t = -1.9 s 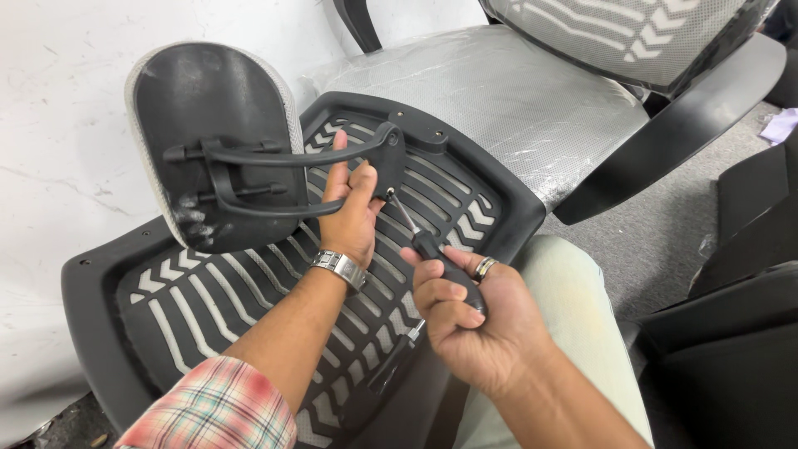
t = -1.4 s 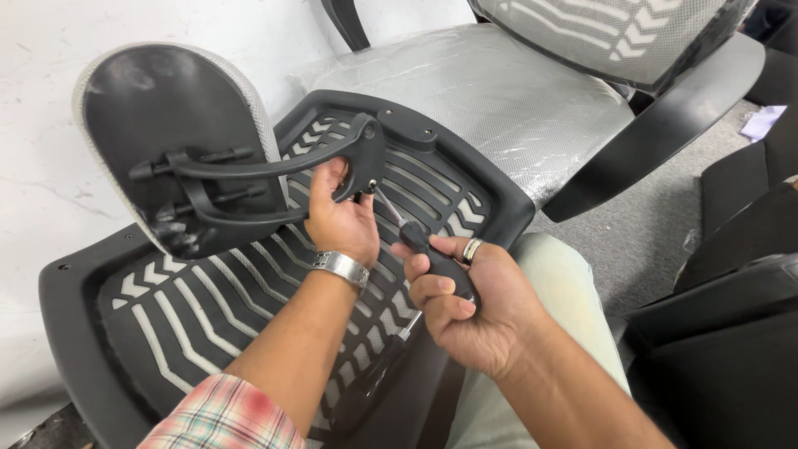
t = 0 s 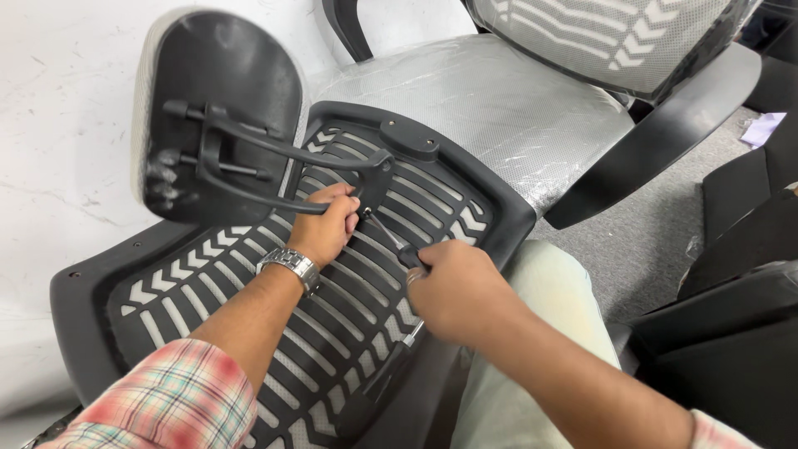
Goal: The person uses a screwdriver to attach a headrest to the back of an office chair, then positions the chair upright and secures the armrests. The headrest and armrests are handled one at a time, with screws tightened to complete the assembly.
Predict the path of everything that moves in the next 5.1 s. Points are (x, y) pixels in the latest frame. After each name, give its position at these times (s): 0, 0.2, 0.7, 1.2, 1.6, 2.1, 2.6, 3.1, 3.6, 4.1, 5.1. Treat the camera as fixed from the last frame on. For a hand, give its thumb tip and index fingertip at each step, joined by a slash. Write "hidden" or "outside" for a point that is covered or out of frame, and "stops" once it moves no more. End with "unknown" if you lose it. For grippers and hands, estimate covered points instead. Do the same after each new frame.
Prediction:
black headrest with bracket: (243, 147) (242, 141) (239, 163) (269, 173) (258, 178) (249, 180) (244, 208) (222, 167) (208, 151) (213, 126) (236, 161)
thin black-handled screwdriver: (409, 256) (404, 257) (457, 232) (404, 235) (389, 313) stops
large black-handled screwdriver: (399, 355) (399, 355) (399, 355) (399, 355) (399, 355) (358, 321) (404, 263) (405, 260) (414, 241) (424, 225) (385, 209)
left hand: (353, 199)/(364, 202) (344, 195)/(358, 188) (332, 187)/(350, 184) (318, 197)/(320, 222) (339, 203)/(331, 230) (336, 209)/(343, 220) (348, 183)/(336, 233) (358, 236)/(367, 148) (347, 230)/(306, 179) (351, 122)/(313, 103) (242, 109)/(276, 121)
right hand: (412, 272)/(419, 281) (413, 283)/(422, 271) (467, 254)/(470, 242) (417, 253)/(417, 210) (375, 425)/(371, 383) (397, 331)/(369, 314) (416, 290)/(388, 261) (380, 315)/(389, 265) (414, 265)/(416, 225) (424, 249)/(415, 224) (399, 223)/(378, 213)

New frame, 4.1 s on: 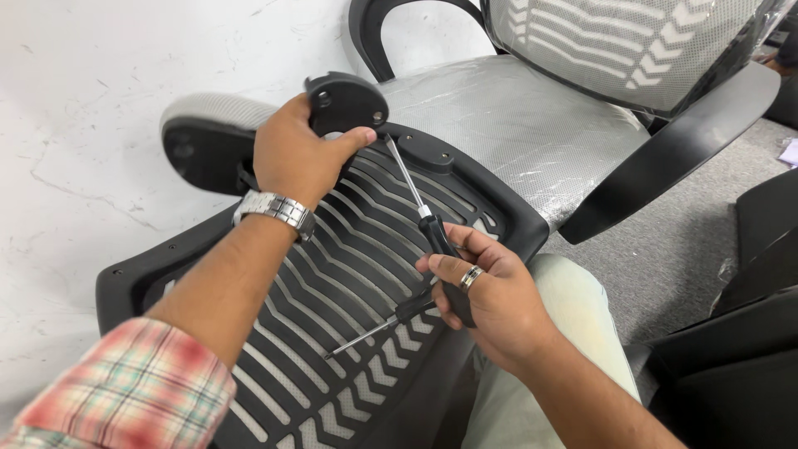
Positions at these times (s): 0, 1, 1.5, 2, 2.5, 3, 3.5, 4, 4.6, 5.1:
black headrest with bracket: (243, 140) (262, 172) (260, 174) (265, 176) (267, 174) (267, 176) (262, 169) stops
large black-handled screwdriver: (436, 237) (398, 219) (397, 213) (392, 214) (384, 230) (389, 217) (386, 208) (393, 203) (381, 216) (373, 210)
left hand: (371, 136)/(335, 117) (269, 125)/(300, 135) (269, 123)/(298, 132) (275, 122)/(305, 134) (277, 124)/(300, 134) (273, 121)/(302, 127) (266, 115)/(295, 126) (269, 116)/(298, 134) (266, 117)/(294, 131) (259, 113)/(290, 130)
right hand: (438, 260)/(430, 235) (412, 234)/(393, 224) (404, 242)/(396, 205) (394, 238)/(391, 210) (397, 231)/(384, 258) (390, 229)/(396, 252) (405, 211)/(389, 232) (400, 225)/(406, 198) (410, 217)/(376, 225) (382, 216)/(381, 251)

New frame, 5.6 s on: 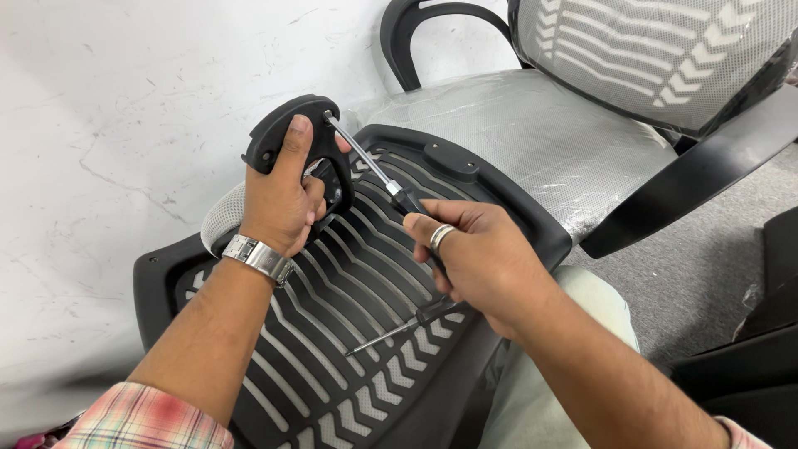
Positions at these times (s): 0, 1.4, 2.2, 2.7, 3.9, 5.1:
large black-handled screwdriver: (409, 207) (406, 217) (413, 189) (417, 203) (427, 213) (428, 205)
left hand: (301, 115)/(329, 135) (294, 120)/(328, 139) (283, 112)/(317, 129) (295, 121)/(324, 132) (314, 131)/(324, 118) (315, 121)/(333, 129)
right hand: (411, 216)/(398, 230) (415, 220)/(393, 237) (413, 208)/(424, 185) (431, 197)/(409, 217) (450, 216)/(422, 234) (442, 210)/(433, 223)

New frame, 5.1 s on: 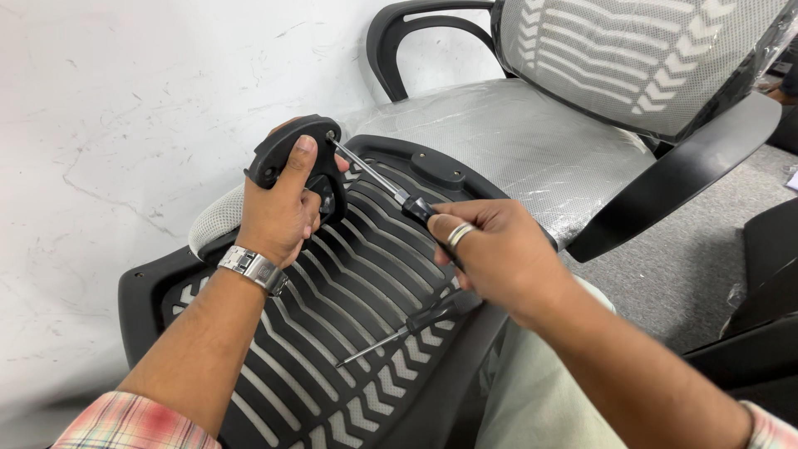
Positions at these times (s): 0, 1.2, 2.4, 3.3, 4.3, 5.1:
large black-handled screwdriver: (420, 212) (409, 210) (402, 216) (416, 215) (426, 215) (428, 210)
left hand: (308, 133)/(326, 140) (310, 123)/(330, 135) (302, 125)/(325, 141) (316, 130)/(331, 139) (326, 129)/(334, 125) (325, 128)/(334, 125)
right hand: (435, 217)/(425, 229) (417, 228)/(417, 189) (415, 221)/(393, 210) (434, 211)/(414, 230) (448, 212)/(417, 227) (450, 208)/(415, 225)

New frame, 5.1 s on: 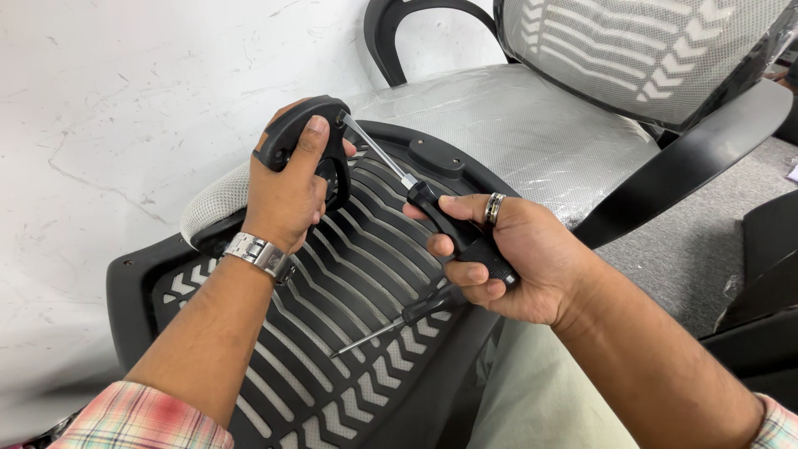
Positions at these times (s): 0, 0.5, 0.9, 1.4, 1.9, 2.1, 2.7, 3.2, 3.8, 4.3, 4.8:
large black-handled screwdriver: (426, 201) (417, 198) (407, 203) (410, 201) (410, 182) (399, 185) (412, 183) (401, 192) (400, 185) (404, 182) (397, 193)
left hand: (320, 115)/(331, 112) (310, 110)/(329, 125) (297, 110)/(317, 126) (300, 113)/(323, 126) (295, 106)/(320, 124) (285, 104)/(310, 118) (291, 105)/(317, 123) (288, 100)/(312, 121) (285, 97)/(310, 119) (297, 99)/(318, 119) (287, 97)/(315, 121)
right hand: (449, 200)/(413, 216) (441, 195)/(409, 213) (431, 202)/(398, 218) (427, 203)/(413, 221) (418, 206)/(416, 162) (403, 203)/(420, 184) (419, 204)/(420, 166) (419, 194)/(392, 216) (393, 212)/(406, 167) (409, 197)/(410, 171) (417, 191)/(396, 216)

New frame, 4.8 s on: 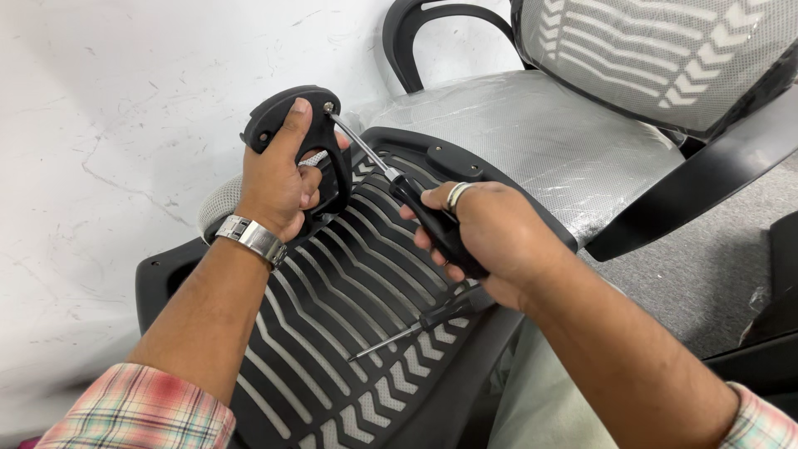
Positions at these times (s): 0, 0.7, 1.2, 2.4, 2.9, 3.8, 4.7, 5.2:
large black-handled screwdriver: (410, 195) (398, 200) (404, 207) (405, 196) (411, 205) (410, 203) (408, 201) (417, 211)
left hand: (301, 99)/(328, 122) (305, 101)/(330, 122) (306, 108)/(331, 130) (299, 104)/(325, 125) (304, 108)/(330, 126) (307, 111)/(328, 126) (298, 108)/(319, 127) (327, 116)/(337, 129)
right hand: (430, 193)/(409, 218) (426, 182)/(401, 224) (408, 206)/(399, 241) (414, 210)/(407, 192) (412, 223)/(409, 207) (414, 209)/(406, 196) (421, 196)/(402, 210) (434, 210)/(412, 219)

